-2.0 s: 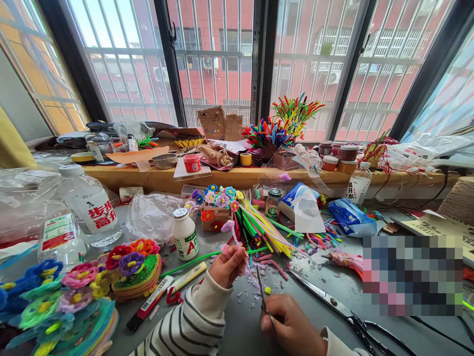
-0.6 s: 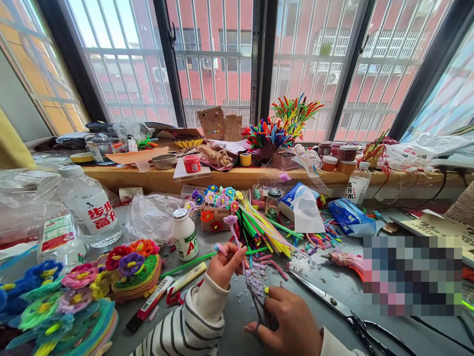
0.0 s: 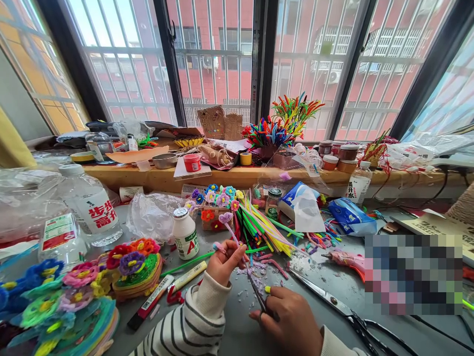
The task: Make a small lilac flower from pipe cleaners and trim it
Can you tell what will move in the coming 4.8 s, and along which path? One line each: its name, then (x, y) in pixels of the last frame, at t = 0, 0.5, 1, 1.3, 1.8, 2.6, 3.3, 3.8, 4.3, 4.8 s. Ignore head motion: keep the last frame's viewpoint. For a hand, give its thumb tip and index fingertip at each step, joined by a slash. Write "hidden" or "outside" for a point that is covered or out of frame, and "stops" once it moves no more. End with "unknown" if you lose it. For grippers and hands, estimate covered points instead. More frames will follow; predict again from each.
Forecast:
lilac pipe cleaner flower: (232, 233) (233, 230) (240, 233) (244, 234) (239, 233) (237, 235) (237, 234) (233, 233) (239, 233) (239, 233)
left hand: (246, 247)/(239, 251) (246, 248)/(242, 251) (250, 253)/(247, 256) (252, 253)/(249, 257) (249, 250)/(244, 255) (252, 254)/(242, 260) (252, 253)/(240, 261) (248, 249)/(238, 257) (254, 255)/(242, 261) (254, 255)/(241, 261)
right hand: (254, 313)/(270, 322) (255, 308)/(270, 322) (248, 334)/(267, 328) (248, 335)/(268, 334) (250, 316)/(275, 331) (248, 337)/(267, 333) (249, 329)/(269, 328) (252, 320)/(268, 326) (246, 340)/(267, 332) (249, 326)/(269, 331)

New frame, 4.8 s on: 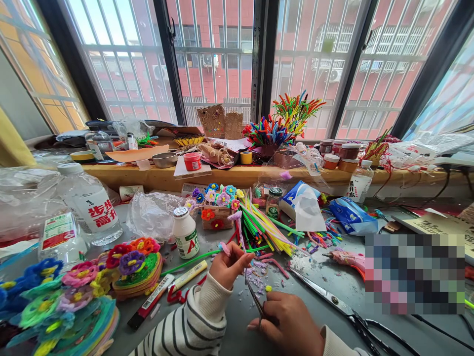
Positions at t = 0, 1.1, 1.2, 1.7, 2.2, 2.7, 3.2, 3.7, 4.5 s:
left hand: (254, 254)/(242, 261) (248, 250)/(246, 251) (250, 251)/(247, 254) (254, 255)/(247, 258) stops
right hand: (250, 326)/(270, 331) (261, 331)/(270, 337) (260, 334)/(272, 339) (257, 337)/(267, 340) (249, 334)/(270, 330) (252, 326)/(275, 335) (268, 323)/(275, 354) (267, 326)/outside (263, 329)/(279, 346)

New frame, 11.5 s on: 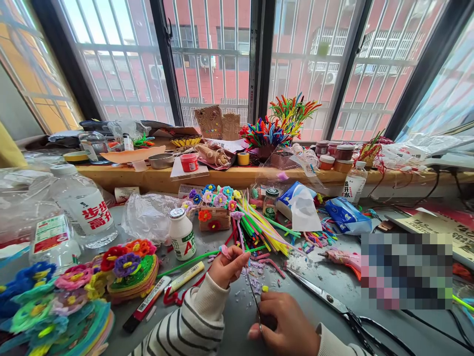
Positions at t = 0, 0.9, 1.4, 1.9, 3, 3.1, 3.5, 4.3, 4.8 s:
right hand: (245, 335)/(266, 335) (245, 323)/(269, 335) (245, 329)/(272, 337) (247, 332)/(272, 337) (265, 319)/(269, 345) (266, 321)/(269, 350) (260, 321)/(277, 335) (243, 337)/(264, 331) (251, 315)/(267, 314)

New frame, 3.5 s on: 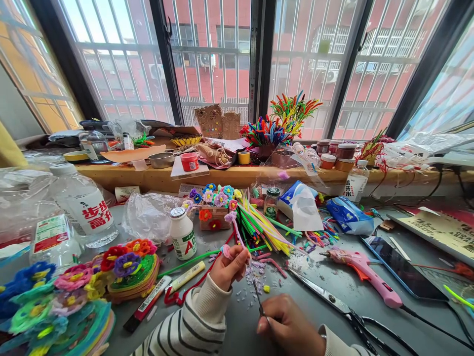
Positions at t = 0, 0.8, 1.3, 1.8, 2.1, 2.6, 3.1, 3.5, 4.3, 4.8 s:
lilac pipe cleaner flower: (237, 232) (236, 229) (236, 231) (229, 232) (228, 232) (227, 232) (220, 234) (220, 233) (224, 233) (225, 233)
left hand: (247, 253)/(248, 260) (246, 251)/(242, 257) (246, 250)/(241, 258) (244, 249)/(239, 255) (244, 248)/(238, 255) (245, 249)/(239, 257) (244, 247)/(236, 255) (244, 248)/(236, 256) (247, 249)/(238, 259) (248, 250)/(239, 259)
right hand: (262, 322)/(279, 335) (245, 338)/(265, 331) (252, 315)/(269, 314) (253, 310)/(272, 317) (252, 314)/(271, 317) (251, 311)/(271, 316) (257, 303)/(271, 315) (249, 316)/(270, 317) stops

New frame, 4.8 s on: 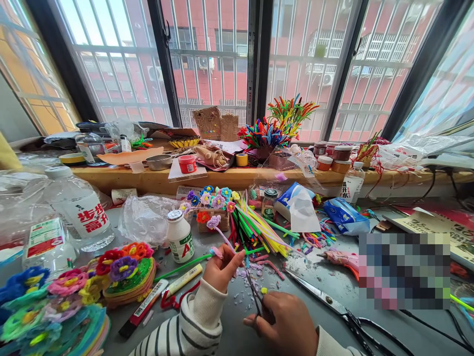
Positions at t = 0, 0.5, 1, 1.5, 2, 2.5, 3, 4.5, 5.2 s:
lilac pipe cleaner flower: (223, 235) (223, 234) (223, 235) (223, 234) (222, 236) (217, 235) (244, 235) (253, 239) (265, 244)
small dark scissors: (256, 296) (255, 295) (256, 296) (256, 295) (256, 296) (259, 295) (265, 288) (267, 283) (266, 282)
left hand: (245, 252)/(236, 262) (244, 252)/(236, 261) (244, 252)/(235, 261) (243, 251)/(234, 261) (244, 252)/(235, 262) (241, 250)/(232, 257) (254, 261)/(250, 266) (255, 267)/(258, 260) (254, 263)/(254, 263)
right hand: (247, 319)/(268, 322) (247, 319)/(267, 324) (249, 316)/(267, 322) (246, 320)/(267, 323) (248, 320)/(267, 326) (250, 306)/(267, 326) (269, 303)/(267, 336) (265, 294)/(263, 323) (264, 294)/(262, 324)

